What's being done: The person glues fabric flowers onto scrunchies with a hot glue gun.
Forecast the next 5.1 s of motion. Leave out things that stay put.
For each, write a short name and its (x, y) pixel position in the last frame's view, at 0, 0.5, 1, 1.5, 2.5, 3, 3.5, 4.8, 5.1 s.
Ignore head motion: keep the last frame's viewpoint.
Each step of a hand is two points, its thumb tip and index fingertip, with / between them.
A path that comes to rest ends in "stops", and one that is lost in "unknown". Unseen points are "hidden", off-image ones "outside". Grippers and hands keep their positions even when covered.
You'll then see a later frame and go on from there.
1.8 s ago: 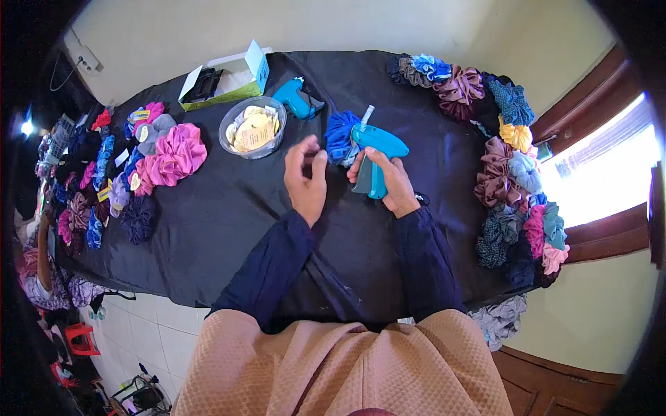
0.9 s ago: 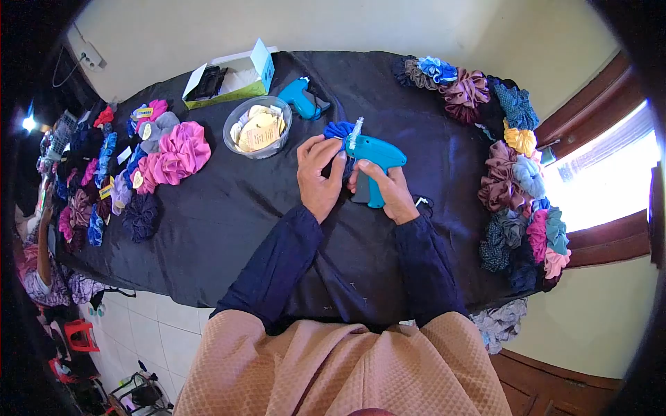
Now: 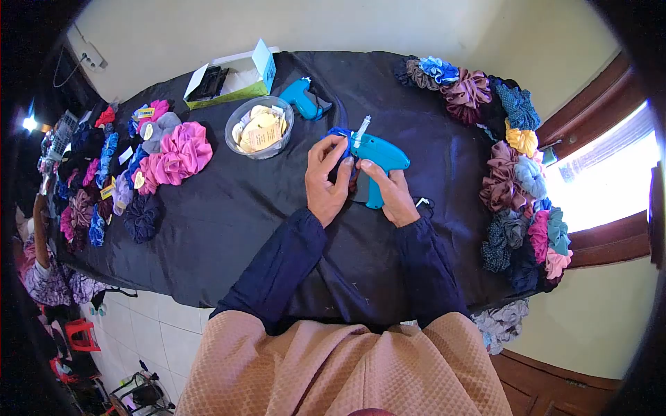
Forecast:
teal tagging gun: (378, 162) (378, 163) (377, 164) (376, 161) (391, 156) (406, 153) (406, 153) hidden (406, 152)
blue and white satin scrunchie: (339, 139) (338, 141) (339, 142) (341, 145) (348, 159) (349, 164) (338, 190) (209, 154) (198, 150)
left hand: (347, 161)/(346, 139) (348, 162)/(346, 140) (347, 162)/(345, 141) (345, 161)/(342, 144) (326, 152)/(328, 151) (325, 160)/(329, 157) (321, 171)/(320, 177) (201, 153)/(197, 155) (194, 153)/(187, 152)
right hand: (365, 162)/(362, 152) (365, 161)/(361, 155) (361, 160)/(358, 161) (360, 161)/(358, 161) (389, 144)/(377, 153) (406, 141)/(391, 147) (407, 141)/(393, 147) unknown

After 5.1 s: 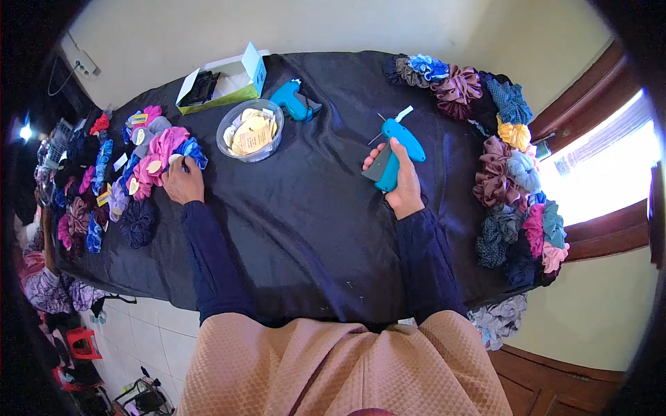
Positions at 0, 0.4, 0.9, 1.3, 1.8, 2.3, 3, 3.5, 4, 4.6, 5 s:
teal tagging gun: (396, 150) (396, 149) (453, 146) (485, 162) (487, 165) (485, 160) (371, 159) (398, 150) stops
blue and white satin scrunchie: (190, 155) (177, 158) (183, 158) (183, 157) (183, 158) (171, 171) stops
mauve satin scrunchie: (494, 178) (494, 178) (494, 178) (494, 178) (501, 189) (501, 187) (318, 139) (336, 135) stops
clear plastic bowl of tags: (250, 131) (250, 131) (250, 131) (250, 131) (250, 131) (250, 131) (250, 131) (250, 131) (250, 131) (268, 124) (269, 126)
left hand: (187, 158)/(180, 157) (181, 160)/(166, 159) (180, 161)/(176, 157) (181, 162)/(177, 158) (181, 162)/(178, 159) (204, 151)/(202, 137) (322, 158)/(323, 149) (323, 158)/(325, 152) (295, 148)/(284, 134) (275, 150)/(270, 146) (294, 149)/(288, 142)
right hand: (394, 138)/(381, 146) (392, 139)/(380, 145) (438, 141)/(447, 141) (478, 150)/(481, 153) (480, 153)/(485, 157) (474, 150)/(473, 158) (363, 161)/(349, 153) (397, 143)/(381, 140) (391, 144)/(377, 143) stops

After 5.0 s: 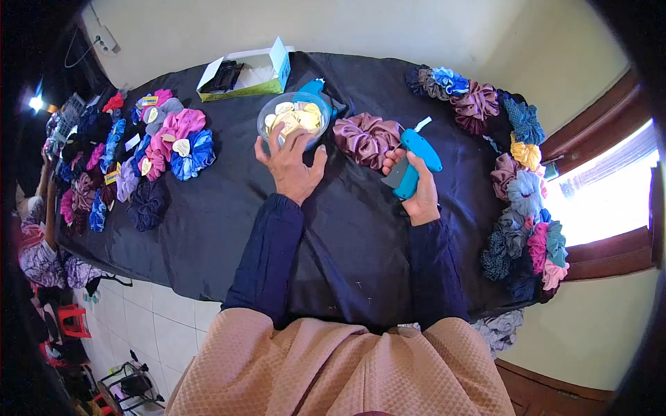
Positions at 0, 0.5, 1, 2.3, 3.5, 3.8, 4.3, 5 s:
teal tagging gun: (414, 160) (414, 160) (415, 161) (414, 160) (396, 163) stops
cream heart-shaped tag: hidden hidden (300, 132) (283, 134) (369, 160) (367, 163) (365, 165) (362, 175)
left hand: (317, 147)/(311, 140) (319, 148)/(311, 145) (301, 143)/(298, 134) (283, 136)/(280, 130) (367, 174)/(367, 166) (361, 171)/(359, 156) (360, 168)/(358, 153) (358, 169)/(358, 164)
right hand: (410, 153)/(397, 152) (410, 153)/(397, 152) (409, 153)/(396, 151) (409, 153)/(397, 151) (378, 170)/(381, 158) (376, 173)/(379, 160) stops

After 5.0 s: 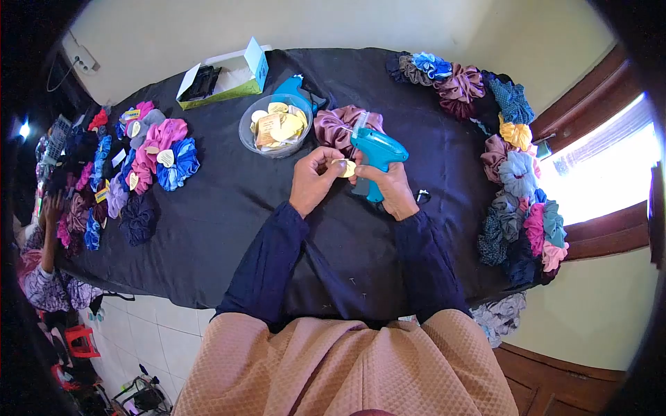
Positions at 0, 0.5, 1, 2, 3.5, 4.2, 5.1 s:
cream heart-shaped tag: (346, 168) (344, 170) (343, 175) (342, 156) (358, 128) (353, 138) (340, 151)
left hand: (342, 163)/(341, 158) (342, 162)/(344, 163) (337, 162)/(342, 167) (337, 161)/(339, 158) (330, 156)/(327, 142) (329, 155)/(330, 143) (323, 148)/(322, 142)
right hand: (357, 167)/(359, 151) (357, 169)/(358, 152) (355, 171)/(357, 151) (364, 159)/(364, 149) (373, 152)/(366, 152) (366, 158)/(361, 154) (357, 165)/(354, 160)

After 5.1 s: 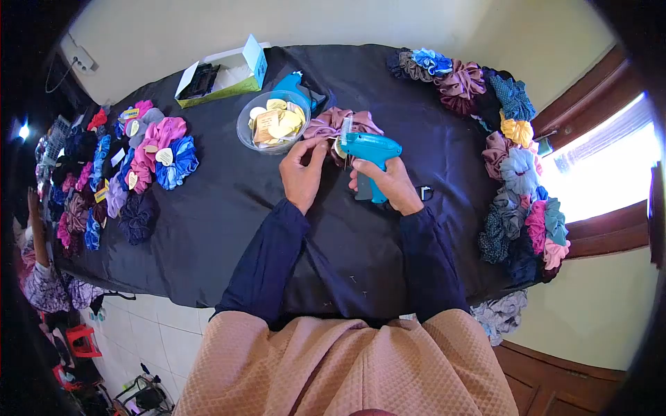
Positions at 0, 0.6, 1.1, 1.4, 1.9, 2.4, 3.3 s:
left hand: (323, 145)/(322, 139) (317, 143)/(317, 139) (321, 145)/(320, 140) (324, 148)/(323, 142) (331, 152)/(331, 146) (330, 152)/(330, 139) (339, 150)/(340, 131)

